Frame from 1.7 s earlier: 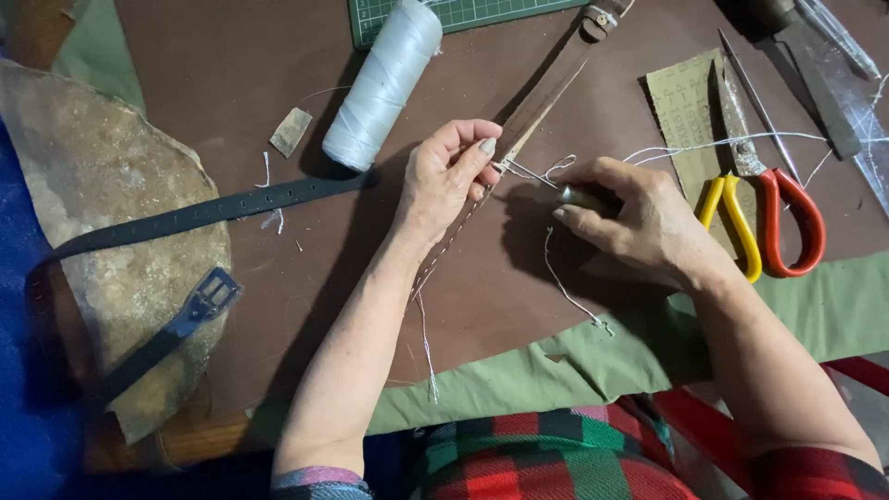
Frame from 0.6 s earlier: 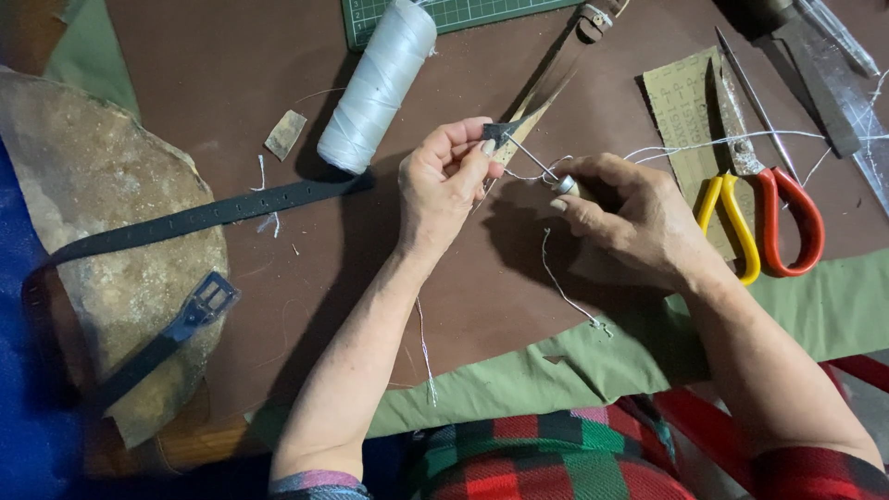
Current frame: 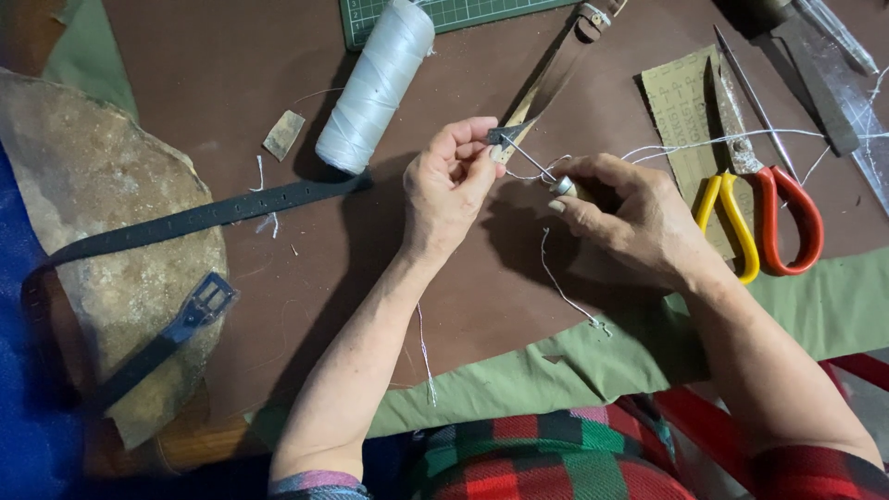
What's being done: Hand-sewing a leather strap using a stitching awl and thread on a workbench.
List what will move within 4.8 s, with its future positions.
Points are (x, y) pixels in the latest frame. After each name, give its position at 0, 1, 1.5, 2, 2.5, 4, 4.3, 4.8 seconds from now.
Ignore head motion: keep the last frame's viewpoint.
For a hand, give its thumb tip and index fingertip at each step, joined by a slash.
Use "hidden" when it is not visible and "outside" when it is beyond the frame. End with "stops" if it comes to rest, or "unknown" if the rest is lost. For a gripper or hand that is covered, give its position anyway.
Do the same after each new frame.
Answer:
brown leather strap with buckle: (511, 136) (511, 138) (509, 141) (510, 136) (509, 129) (491, 106) (487, 108) (499, 114)
wooden-handled stitching awl: (567, 187) (563, 189) (558, 186) (548, 193) (513, 177) (498, 204) stops
left hand: (491, 151)/(491, 121) (491, 147)/(493, 131) (483, 147)/(494, 143) (479, 142)/(487, 136) (451, 117)/(468, 113) (471, 123)/(481, 102) (467, 98)/(472, 89) (479, 101)/(496, 135)
right hand: (554, 200)/(552, 165) (549, 209)/(549, 170) (548, 208)/(545, 168) (536, 212)/(541, 139) (495, 191)/(505, 152) (496, 78)/(511, 131) (479, 77)/(497, 127) (494, 81)/(507, 125)

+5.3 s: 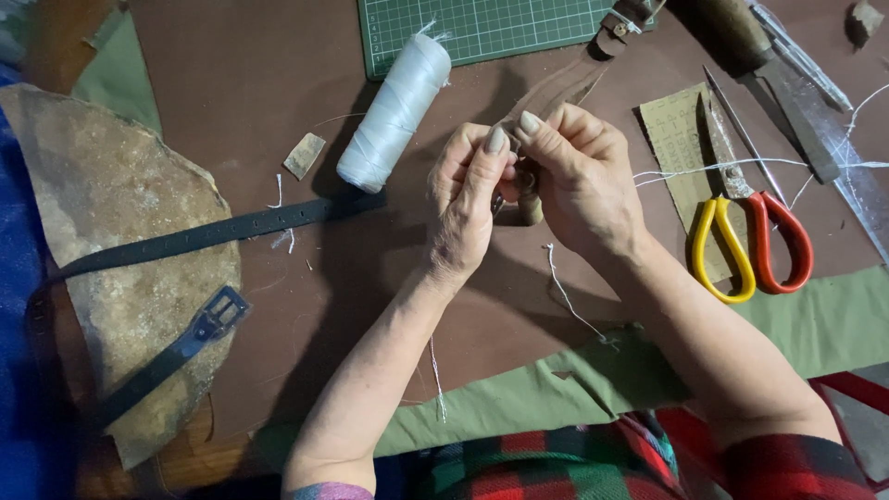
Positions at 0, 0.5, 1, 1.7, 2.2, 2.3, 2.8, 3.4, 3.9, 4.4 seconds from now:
brown leather strap with buckle: (514, 133) (506, 141) (523, 137) (550, 148) (550, 142) (548, 142) (547, 141) (550, 141) (548, 137) (552, 132)
left hand: (496, 134)/(510, 158) (488, 146)/(505, 165) (506, 143)/(520, 166) (529, 141)/(540, 178) (532, 147)/(543, 178) (529, 145)/(543, 175) (533, 141)/(547, 173) (534, 150)/(548, 182) stops
right hand: (516, 113)/(524, 152) (512, 124)/(520, 158) (527, 126)/(530, 159) (574, 117)/(554, 170) (551, 157)/(548, 196) (547, 158)/(544, 196) (552, 156)/(553, 181) (563, 162)/(570, 185) (560, 165)/(566, 182) (560, 124)/(557, 175)

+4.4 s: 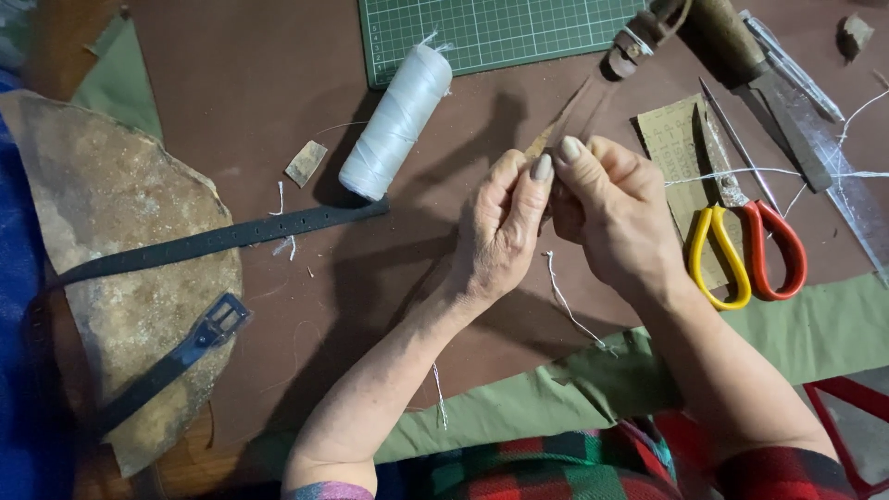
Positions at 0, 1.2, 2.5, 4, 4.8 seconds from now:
brown leather strap with buckle: (553, 147) (550, 157) (517, 158) (499, 172) (496, 184)
wooden-handled stitching awl: hidden hidden (571, 174) (465, 81) (455, 94)
metal file with thick wooden handle: (750, 78) (750, 78) (750, 78) (750, 78) outside
left hand: (542, 164)/(543, 200) (527, 156)/(540, 194) (502, 115)/(500, 100) (473, 114)/(458, 80) (470, 122)/(454, 88)
right hand: (561, 140)/(557, 189) (565, 141)/(547, 197) (569, 197)/(581, 164) (495, 112)/(506, 58) (673, 22)/outside

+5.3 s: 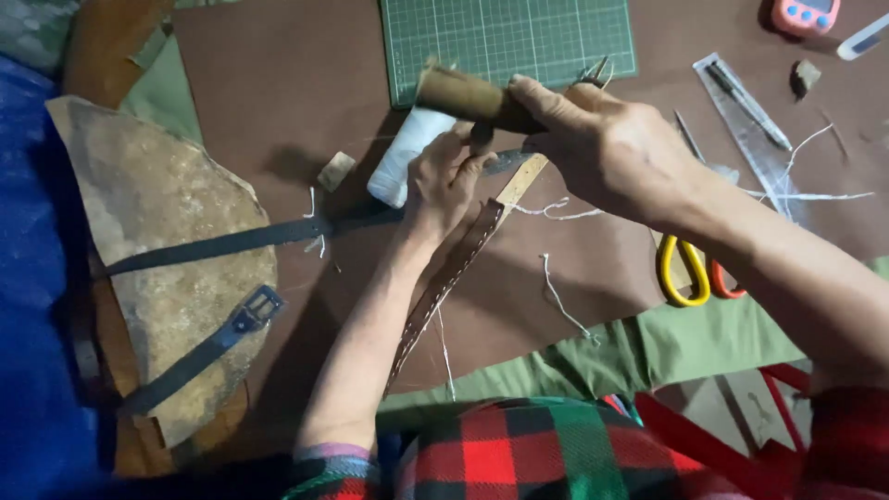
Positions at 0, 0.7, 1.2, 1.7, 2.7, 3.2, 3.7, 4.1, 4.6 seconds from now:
brown leather strap with buckle: (503, 203) (503, 203) (503, 203) (509, 196) (533, 182) (537, 178) (535, 178) (535, 178) (539, 169)
wooden-handled stitching awl: (481, 137) (483, 134) (489, 144) (548, 164) (575, 216) (578, 211) (575, 213) (566, 217) (577, 219)
metal file with thick wooden handle: (535, 114) (691, 21) (721, 110) stops
left hand: (485, 150)/(484, 139) (479, 153)/(480, 127) (484, 162)/(487, 139) (479, 188)/(471, 150) (528, 159)/(527, 144) (526, 161)/(530, 157) (524, 164)/(531, 165) (523, 167)/(534, 168) (517, 144)/(534, 183)
right hand: (544, 133)/(528, 73) (669, 62)/(698, 20) (542, 160)/(518, 99) (561, 181)/(577, 159) (605, 227)/(580, 244) (575, 237)/(594, 209) (570, 233)/(581, 206) (581, 231)/(574, 226) (580, 236)/(579, 214)

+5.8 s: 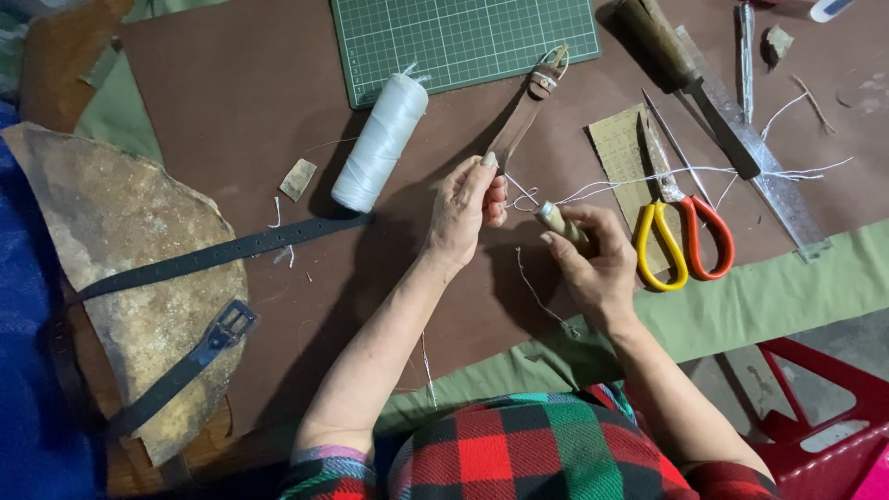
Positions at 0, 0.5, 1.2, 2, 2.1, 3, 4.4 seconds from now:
wooden-handled stitching awl: (550, 217) (542, 223) (544, 223) (540, 219) (540, 217) (541, 213) (568, 212)
left hand: (491, 155)/(502, 182) (487, 155)/(502, 180) (492, 163)/(503, 184) (488, 159)/(501, 180) (488, 158)/(501, 179) (487, 158)/(499, 179) (514, 207)/(509, 203)
right hand: (539, 236)/(560, 208) (555, 227)/(534, 226) (554, 231)/(544, 229) (552, 216)/(549, 234) (551, 216)/(544, 229) (537, 230)/(542, 209) (563, 227)/(558, 223)

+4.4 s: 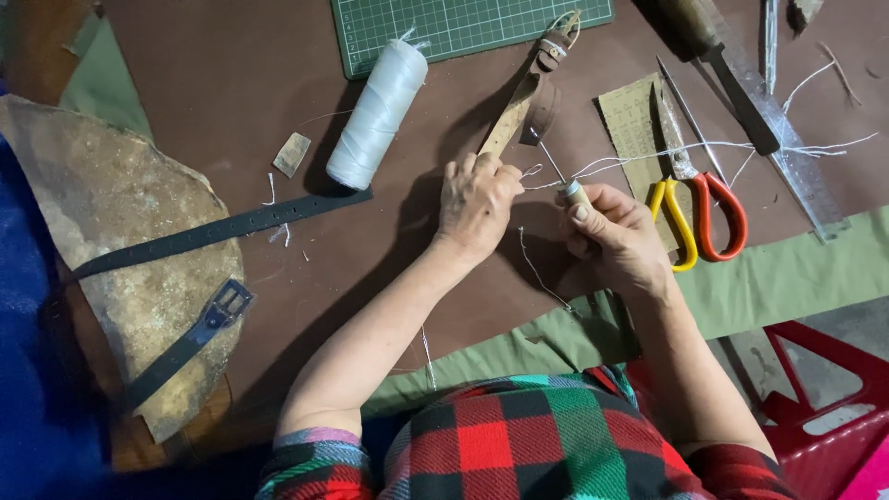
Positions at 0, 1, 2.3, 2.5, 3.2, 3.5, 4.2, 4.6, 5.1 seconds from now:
brown leather strap with buckle: (497, 142) (495, 145) (500, 138) (503, 136) (506, 129) (510, 122) (505, 124) (502, 127) (498, 128)
wooden-handled stitching awl: (574, 192) (554, 171) (624, 124) (622, 130) (585, 156) (557, 178) (548, 188) (554, 189) (558, 177)
long white stitching thread: (620, 160) (621, 157) (572, 171) (557, 165) (618, 163) stops
left hand: (517, 186)/(512, 182) (513, 188)/(516, 182) (510, 196)/(518, 184) (506, 180)/(510, 173) (483, 131)/(502, 128) (500, 86)/(517, 134) (496, 94)/(499, 128) (493, 98)/(497, 126) (487, 105)/(494, 130)
right hand: (568, 207)/(563, 203) (522, 201)/(530, 180) (595, 157)/(601, 145) (594, 158)/(602, 150) (561, 184)/(572, 159) (572, 185)/(549, 204) (559, 196)/(543, 206) (543, 206)/(558, 186) (561, 188)/(580, 170)

